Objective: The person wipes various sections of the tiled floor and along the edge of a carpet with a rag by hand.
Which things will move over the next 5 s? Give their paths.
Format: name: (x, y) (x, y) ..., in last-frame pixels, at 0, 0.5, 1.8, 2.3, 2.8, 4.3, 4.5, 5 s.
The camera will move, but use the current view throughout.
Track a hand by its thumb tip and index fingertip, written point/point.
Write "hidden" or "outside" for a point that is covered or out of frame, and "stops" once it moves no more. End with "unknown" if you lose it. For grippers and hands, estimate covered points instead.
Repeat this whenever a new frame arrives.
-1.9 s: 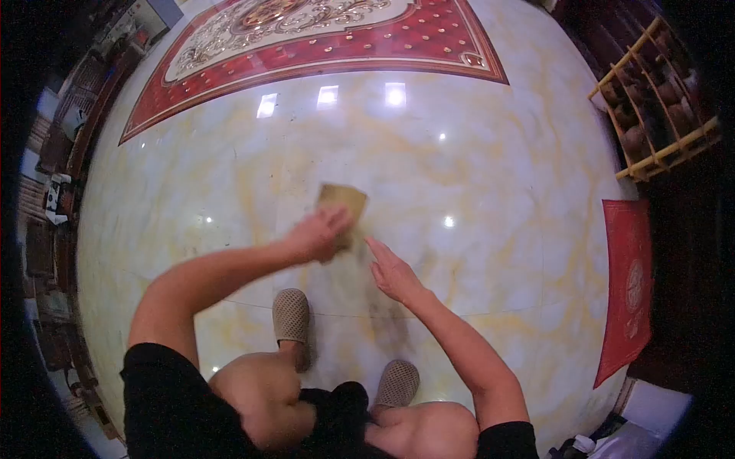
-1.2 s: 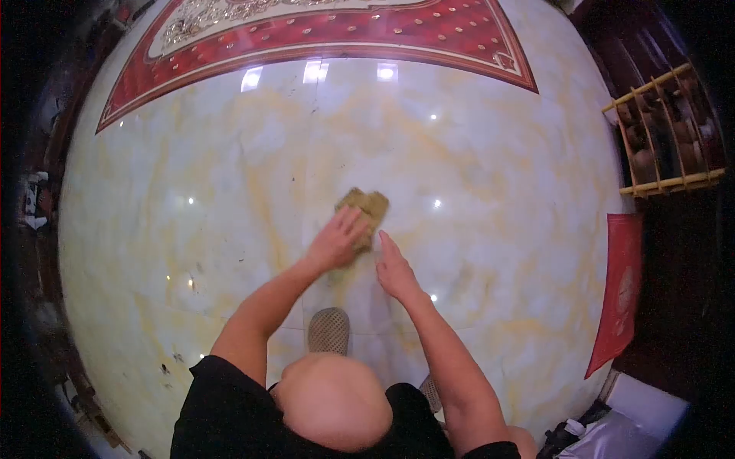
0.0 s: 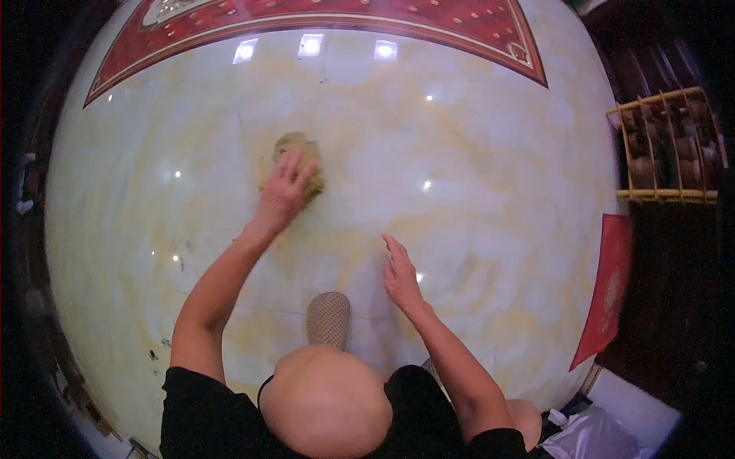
olive-yellow cleaning rag: (297, 164) (402, 216) (391, 119) (413, 225) (373, 137) (459, 118) (534, 161) (542, 160)
left hand: (303, 189)/(313, 163) (395, 240)/(411, 223) (393, 135)/(399, 122) (403, 254)/(420, 243) (376, 157)/(382, 145) (457, 185)/(447, 165) (467, 184)/(466, 160) (460, 192)/(465, 166)
right hand: (389, 263)/(387, 236) (413, 263)/(425, 239) (427, 347)/(420, 338) (438, 267)/(433, 256) (447, 229)/(444, 222) (465, 125)/(466, 108) (537, 173)/(542, 161) (527, 163)/(539, 152)

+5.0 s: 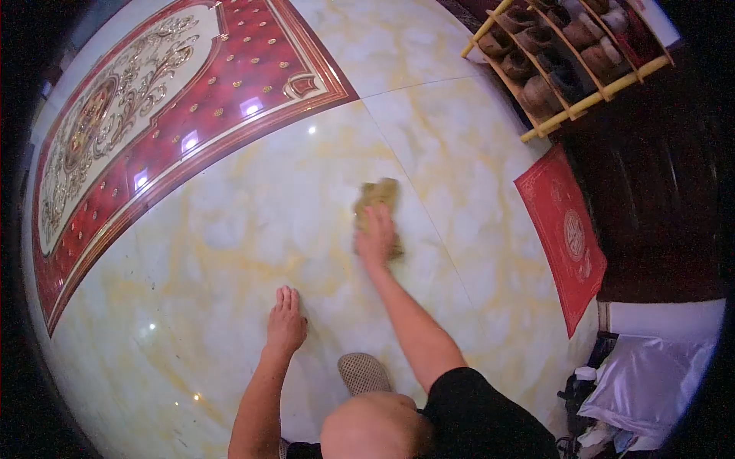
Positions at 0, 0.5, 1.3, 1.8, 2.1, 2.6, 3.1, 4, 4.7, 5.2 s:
olive-yellow cleaning rag: (378, 213) (320, 204) (225, 209) (302, 250) (228, 279) (250, 366) (260, 360) (271, 397) (130, 340) (222, 403)
left hand: (302, 320)/(292, 291) (300, 323)/(291, 294) (299, 323)/(295, 299) (293, 349)/(282, 329) (252, 338)/(236, 325) (257, 379)/(236, 359) (298, 378)/(274, 357) (284, 422)/(282, 404) (145, 356)/(132, 336) (244, 424)/(229, 407)
right hand: (362, 231)/(367, 209) (332, 213)/(333, 187) (224, 231)/(213, 211) (308, 264)/(304, 239) (237, 304)/(221, 286) (270, 386)/(252, 365) (275, 357)/(255, 350) (279, 367)/(265, 363) (280, 369)/(267, 364) (270, 397)/(258, 402)

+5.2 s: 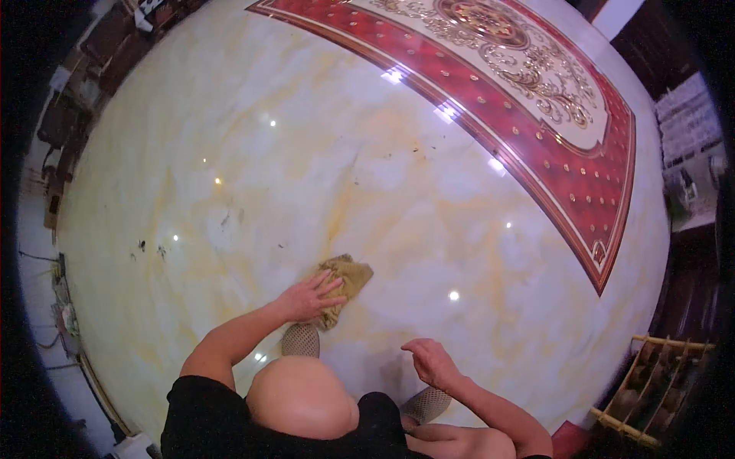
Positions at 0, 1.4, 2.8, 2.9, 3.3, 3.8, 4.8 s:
olive-yellow cleaning rag: (339, 287) (303, 177) (237, 180) (206, 222) (182, 310) (240, 172) (162, 256)
left hand: (319, 314)/(344, 299) (323, 198)/(314, 173) (234, 188)/(222, 172) (205, 234)/(194, 220) (192, 306)/(178, 302) (240, 174)/(233, 162) (170, 254)/(157, 249)
right hand: (418, 357)/(406, 348) (355, 337)/(347, 323) (356, 339)/(346, 323) (356, 340)/(345, 323) (359, 343)/(345, 325) (359, 341)/(347, 322) (364, 345)/(347, 324)

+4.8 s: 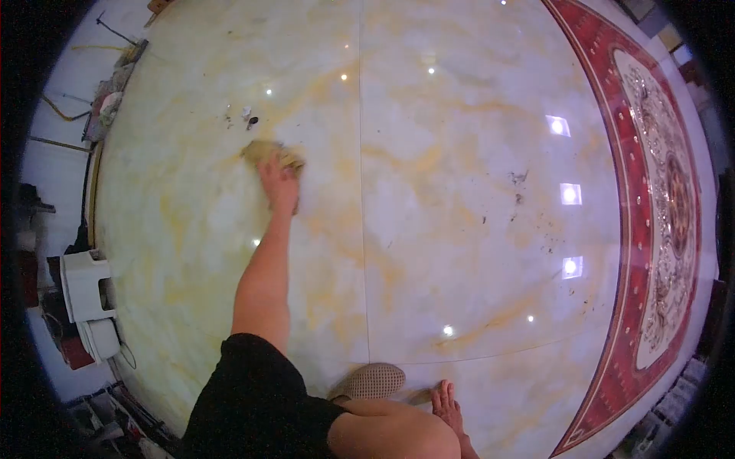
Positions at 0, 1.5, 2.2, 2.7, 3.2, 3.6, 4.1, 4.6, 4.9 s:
olive-yellow cleaning rag: (276, 165) (519, 194) (507, 225) (579, 241) (480, 286) (605, 227) (599, 333) (570, 376) (588, 386)
left hand: (288, 169)/(275, 151) (509, 196)/(512, 165) (505, 253)/(517, 228) (575, 221)/(584, 207) (461, 323)/(479, 300) (603, 227)/(612, 210) (599, 307)/(598, 316) (578, 339)/(567, 334) (592, 376)/(590, 364)
right hand: (433, 415)/(434, 391) (432, 379)/(431, 363) (440, 380)/(435, 364) (479, 432)/(478, 416) (521, 417)/(525, 406) (523, 419)/(527, 410) (566, 381)/(564, 366) (571, 382)/(570, 372) (562, 408)/(567, 405)

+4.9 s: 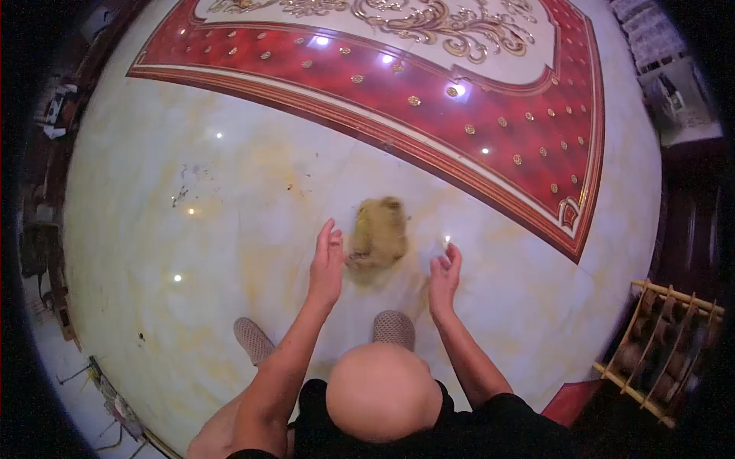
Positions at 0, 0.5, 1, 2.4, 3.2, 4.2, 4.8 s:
olive-yellow cleaning rag: (378, 233) (367, 207) (538, 277) (511, 152) (571, 235) (568, 179) (477, 72)
left hand: (332, 238)/(333, 224) (345, 252)/(340, 238) (400, 257)/(399, 235) (416, 220)/(422, 189) (417, 221)/(423, 188) (417, 221)/(423, 188) (416, 214)/(422, 189)
right hand: (431, 260)/(447, 244) (353, 225)/(359, 193) (533, 270)/(553, 271) (492, 157)/(513, 148) (569, 231)/(583, 236) (566, 180)/(579, 178) (465, 79)/(473, 67)

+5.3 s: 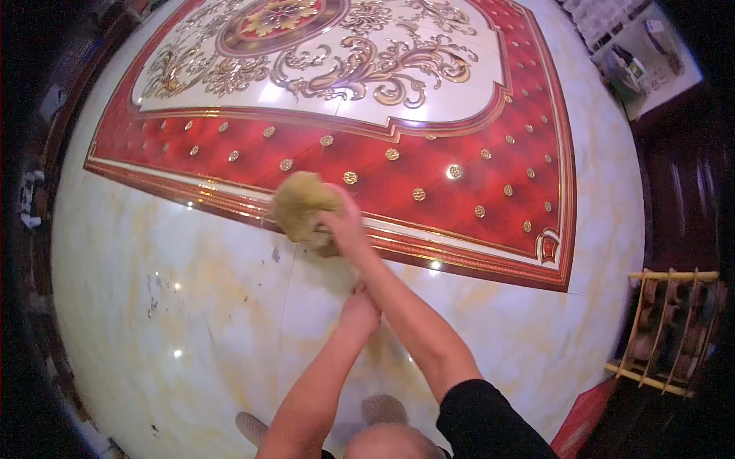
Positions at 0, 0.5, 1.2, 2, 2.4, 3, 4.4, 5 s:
olive-yellow cleaning rag: (308, 212) (376, 184) (427, 259) (300, 345) (349, 360) (231, 247) (244, 309) (251, 385)
left hand: (377, 302)/(379, 283) (376, 305)/(378, 277) (345, 338)/(347, 319) (314, 352)/(285, 328) (351, 376)/(358, 358) (234, 270)/(234, 248) (248, 327)/(253, 313) (253, 399)/(262, 391)
right hand: (320, 216)/(323, 187) (365, 201)/(378, 176) (432, 267)/(449, 246) (318, 347)/(303, 329) (378, 315)/(381, 297) (368, 312)/(373, 291) (325, 312)/(325, 292) (327, 313)/(325, 294)

